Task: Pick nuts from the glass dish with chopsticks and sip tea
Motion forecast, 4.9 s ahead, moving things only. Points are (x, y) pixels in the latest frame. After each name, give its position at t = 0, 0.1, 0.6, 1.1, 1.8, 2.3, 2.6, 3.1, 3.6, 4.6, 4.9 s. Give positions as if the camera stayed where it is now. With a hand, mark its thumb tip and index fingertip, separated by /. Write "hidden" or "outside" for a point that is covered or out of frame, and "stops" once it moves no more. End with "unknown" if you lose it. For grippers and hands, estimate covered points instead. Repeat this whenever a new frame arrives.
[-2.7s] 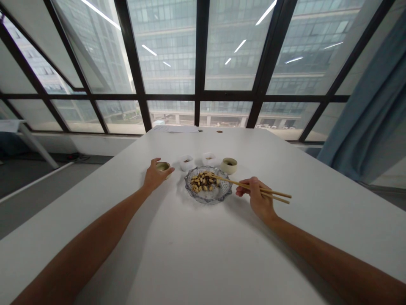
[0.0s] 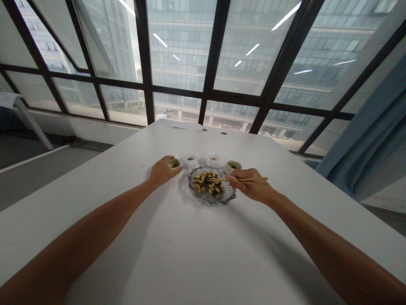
pair of wooden chopsticks: (241, 180) (242, 180) (254, 178) (259, 179) (259, 176) (266, 172) (279, 168) (278, 175) (275, 174) (255, 184) (262, 173)
left hand: (181, 167)/(175, 159) (181, 168)/(175, 159) (181, 168)/(175, 159) (181, 167)/(175, 159) (180, 167)/(175, 155) (192, 162)/(195, 146) (208, 159)/(203, 147) (232, 175)/(236, 156) (230, 172)/(231, 157) (172, 162)/(171, 157) (176, 165)/(172, 159)
right hand: (226, 176)/(235, 186) (227, 177)/(233, 189) (253, 167)/(246, 177) (254, 167)/(248, 178) (261, 164)/(251, 175) (269, 160)/(256, 171) (284, 155)/(269, 165) (275, 163)/(265, 173) (270, 162)/(261, 173) (242, 176)/(243, 189) (261, 160)/(253, 172)

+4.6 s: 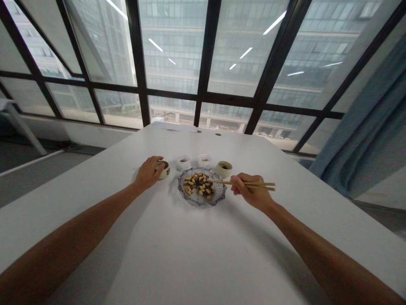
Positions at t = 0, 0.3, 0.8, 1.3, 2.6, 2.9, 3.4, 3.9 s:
pair of wooden chopsticks: (244, 184) (251, 173) (255, 170) (269, 168) (242, 176) (236, 180) (248, 174) (245, 172)
left hand: (163, 164)/(163, 159) (168, 167)/(164, 161) (168, 165)/(169, 156) (225, 174)/(224, 158) (171, 164)/(166, 157) stops
right hand: (230, 176)/(233, 189) (248, 160)/(243, 172) (256, 156)/(248, 168) (273, 156)/(263, 166) (229, 171)/(234, 180) (223, 171)/(230, 183) (230, 177)/(239, 183) (230, 167)/(237, 177)

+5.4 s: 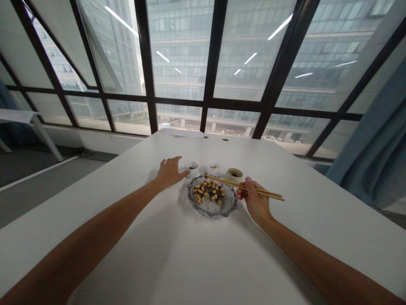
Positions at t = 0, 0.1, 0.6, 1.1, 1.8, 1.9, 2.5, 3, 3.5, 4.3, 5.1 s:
pair of wooden chopsticks: (245, 187) (246, 187) (248, 187) (228, 176) (240, 181) (236, 181) (255, 188) (247, 200) (251, 189) (252, 188) (261, 181)
left hand: (188, 171)/(181, 157) (192, 171)/(187, 157) (195, 174)/(196, 157) (195, 175)/(197, 159) (194, 170)/(190, 158) (191, 169)/(186, 159) (173, 172)/(167, 166) (175, 176)/(167, 166) (176, 178)/(167, 166) (175, 175)/(167, 164) (215, 172)/(216, 156)
right hand: (248, 177)/(241, 185) (248, 177)/(241, 185) (247, 177)/(241, 185) (219, 169)/(219, 178) (224, 174)/(226, 185) (219, 176)/(225, 187) (255, 174)/(248, 185) (236, 195)/(236, 200) (249, 179)/(245, 187) (251, 178)/(246, 186) (259, 172)/(253, 179)

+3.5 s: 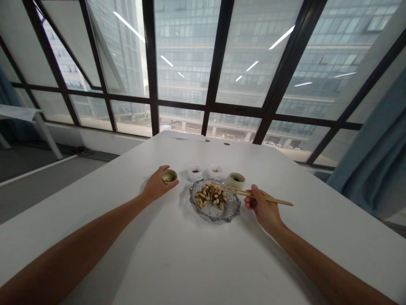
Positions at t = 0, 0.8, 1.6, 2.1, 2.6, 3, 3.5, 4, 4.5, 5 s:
pair of wooden chopsticks: (254, 195) (254, 194) (264, 186) (253, 175) (258, 191) (252, 191) (257, 190) (255, 200) stops
left hand: (177, 181)/(169, 168) (176, 178)/(168, 166) (217, 176)/(217, 160) (217, 177)/(221, 159) (207, 170)/(205, 162) (178, 173)/(175, 167) (179, 175)/(170, 166) (181, 182)/(172, 166) (182, 184)/(178, 167) (179, 177)/(170, 166)
right hand: (252, 185)/(247, 192) (254, 183)/(248, 191) (262, 177)/(255, 184) (245, 168)/(243, 177) (243, 184)/(247, 197) (236, 184)/(241, 197) (257, 179)/(251, 189) (261, 190)/(253, 199) stops

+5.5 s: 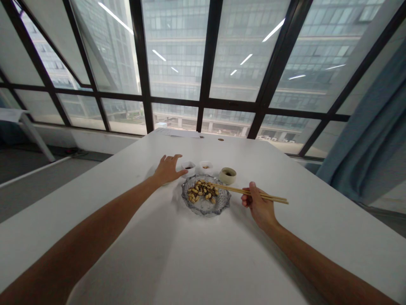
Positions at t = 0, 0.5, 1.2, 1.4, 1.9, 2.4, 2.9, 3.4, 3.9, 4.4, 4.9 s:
pair of wooden chopsticks: (248, 192) (245, 176) (245, 184) (237, 184) (240, 184) (237, 187) (237, 187) (245, 175) (246, 178) (271, 164) (275, 165)
left hand: (186, 171)/(182, 157) (190, 174)/(192, 158) (188, 172)/(185, 160) (177, 169)/(173, 164) (170, 171)/(165, 166) (170, 171)/(165, 166) (170, 172)/(166, 166) (171, 172)/(165, 166) (174, 178)/(167, 164) (182, 172)/(174, 161) (232, 179)/(231, 163)
right hand: (251, 182)/(243, 191) (244, 164)/(237, 173) (234, 173)/(238, 187) (225, 178)/(230, 189) (227, 178)/(233, 189) (224, 183)/(230, 193) (223, 183)/(230, 193) (245, 162)/(240, 173) (239, 168)/(236, 177) (263, 153)/(259, 163) (265, 155)/(265, 167)

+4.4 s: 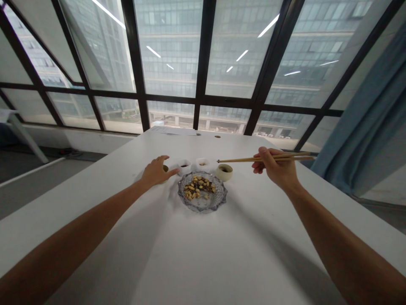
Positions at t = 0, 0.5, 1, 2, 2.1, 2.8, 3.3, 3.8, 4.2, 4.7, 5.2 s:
pair of wooden chopsticks: (266, 158) (271, 160) (262, 165) (244, 176) (246, 174) (238, 182) (236, 182) (241, 184) (241, 183) (239, 182) (244, 176)
left hand: (179, 170)/(170, 159) (229, 175)/(228, 160) (227, 178)/(229, 160) (170, 172)/(167, 164) (169, 173)/(163, 162) (170, 176)/(160, 165) (170, 181)/(163, 165) (170, 179)/(159, 165) (167, 177)/(157, 165) (172, 170)/(161, 158) (206, 167)/(205, 155)
right hand: (258, 147)/(255, 158) (261, 150)/(261, 162) (248, 161)/(252, 170) (234, 167)/(236, 179) (236, 165)/(238, 177) (242, 168)/(238, 180) (242, 171)/(237, 182) (245, 172)/(238, 181) (245, 171)/(239, 181) (245, 170)/(239, 180) (252, 167)/(241, 174)

